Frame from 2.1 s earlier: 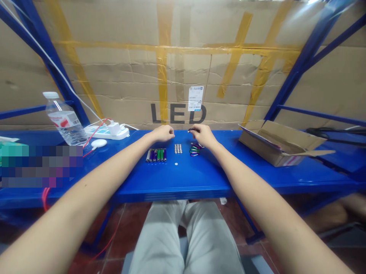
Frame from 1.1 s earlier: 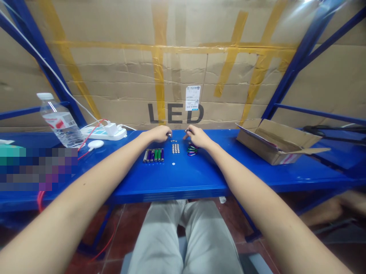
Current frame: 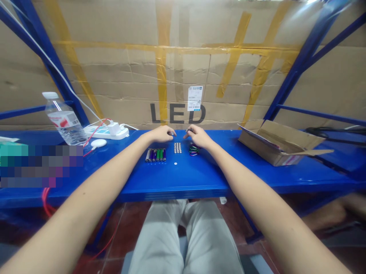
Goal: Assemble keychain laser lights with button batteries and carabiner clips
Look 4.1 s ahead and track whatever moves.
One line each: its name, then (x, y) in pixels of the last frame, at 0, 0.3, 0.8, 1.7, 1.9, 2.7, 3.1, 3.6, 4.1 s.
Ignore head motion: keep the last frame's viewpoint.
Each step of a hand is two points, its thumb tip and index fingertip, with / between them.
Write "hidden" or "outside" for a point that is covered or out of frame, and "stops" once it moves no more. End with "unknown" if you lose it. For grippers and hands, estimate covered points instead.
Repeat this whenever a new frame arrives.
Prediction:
black laser light body: (171, 134) (154, 130) (139, 154) (144, 156) stops
small dark end cap: (188, 131) (196, 130) (193, 132) (184, 134) (181, 136) (178, 133) (179, 133) (179, 132) (207, 132)
left hand: (170, 138)/(175, 137) (155, 133)/(154, 134) (144, 153)/(143, 151) (156, 134)/(158, 134) (177, 136)/(177, 133) (177, 134)/(173, 135) (179, 135)/(175, 136) (177, 135)/(176, 133) (144, 145)/(144, 144)
right hand: (188, 132)/(187, 134) (196, 132)/(196, 134) (194, 133)/(195, 137) (184, 135)/(185, 138) (180, 137)/(182, 140) (180, 135)/(175, 135) (181, 134)/(177, 137) (182, 135)/(178, 135) (207, 134)/(207, 133)

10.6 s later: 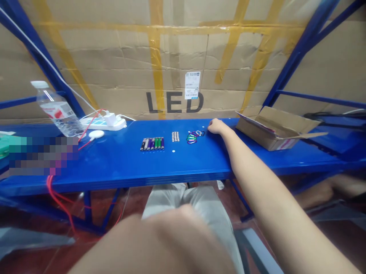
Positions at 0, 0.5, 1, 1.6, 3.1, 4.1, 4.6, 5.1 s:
purple laser light body: (162, 142) (162, 142) (162, 142) (162, 142) (166, 140) (189, 119) stops
right hand: (210, 130)/(209, 129) (209, 129)/(209, 128) (207, 116)/(206, 123) (179, 130)/(175, 132) (166, 144)/(170, 144) (189, 123)/(187, 120) (188, 126)/(187, 123) (187, 127)/(190, 123)

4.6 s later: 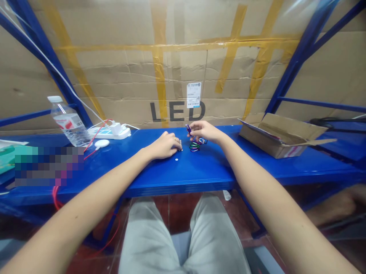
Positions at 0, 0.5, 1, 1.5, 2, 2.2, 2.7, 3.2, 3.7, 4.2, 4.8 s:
purple laser light body: (189, 129) (190, 130) (190, 132) (190, 132) (190, 132) (189, 131) (188, 134) (188, 136) (185, 138) stops
silver button battery: hidden (177, 153) (177, 153) (177, 153) (177, 153) (177, 153) (176, 153) (176, 151) (182, 138) hidden hidden
left hand: (177, 149)/(181, 152) (175, 148)/(177, 149) (173, 147)/(179, 150) (171, 147)/(176, 150) (173, 146)/(177, 147) (177, 152)/(179, 153) (176, 154)/(175, 154) (175, 151)/(177, 152) (182, 140)/(183, 140) (181, 141)/(183, 139) (179, 151)/(182, 153)
right hand: (189, 135)/(188, 132) (189, 136)/(191, 132) (188, 137)/(192, 133) (188, 138)/(191, 133) (188, 138)/(191, 133) (188, 138)/(189, 132) (188, 141)/(185, 136) (191, 141)/(185, 139) (187, 144)/(183, 144) stops

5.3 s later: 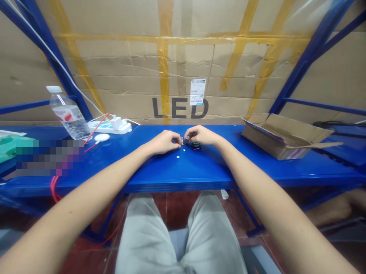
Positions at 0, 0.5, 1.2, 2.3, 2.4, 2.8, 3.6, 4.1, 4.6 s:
silver button battery: (181, 145) (184, 136) hidden hidden hidden hidden hidden hidden hidden
silver button battery: (185, 150) (185, 150) (185, 150) (185, 150) (185, 150) (185, 150) (183, 149) (182, 149) (184, 134)
left hand: (178, 145)/(181, 146) (183, 137)/(183, 138) (184, 139)/(186, 140) (181, 135)/(181, 135) (181, 135)/(182, 134) (181, 139)/(183, 141) (181, 149)/(184, 152) (181, 150)/(183, 152) (184, 134)/(186, 136)
right hand: (192, 142)/(186, 141) (190, 142)/(186, 141) (189, 144)/(185, 141) (183, 142)/(183, 140) (184, 141)/(182, 140) (188, 139)/(186, 135) (188, 139)/(185, 136) (188, 140)/(185, 137) (186, 142)/(183, 139)

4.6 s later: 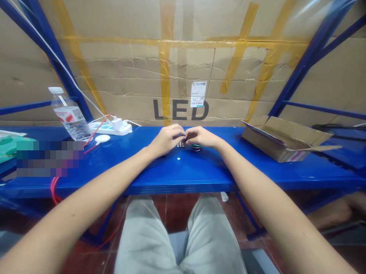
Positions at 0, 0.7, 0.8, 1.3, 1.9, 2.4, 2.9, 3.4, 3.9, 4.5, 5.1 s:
purple laser light body: (186, 136) (187, 137) (186, 136) (184, 139) (178, 135) (177, 136) (174, 133) (179, 131) (180, 132) (181, 135) (181, 137)
purple laser end cap: hidden hidden hidden (180, 129) (179, 130) (180, 130) (184, 130) (184, 130) (183, 132) (184, 134) (184, 136)
left hand: (185, 136)/(186, 138) (170, 140)/(170, 140) (170, 141)/(169, 142) (179, 128)/(179, 129) (178, 129)/(178, 131) (180, 128)/(178, 129) (177, 126)/(177, 126) (181, 133)/(182, 129) (183, 135)/(181, 129) (182, 135)/(182, 137) (181, 135)/(182, 137)
right hand: (187, 144)/(184, 141) (186, 142)/(184, 139) (185, 142)/(183, 139) (183, 146)/(182, 141) (176, 141)/(182, 135) (180, 130)/(185, 129) (183, 130)/(191, 127) (184, 132)/(183, 129) (183, 134)/(186, 131) (185, 135)/(183, 136) (185, 136)/(188, 142)

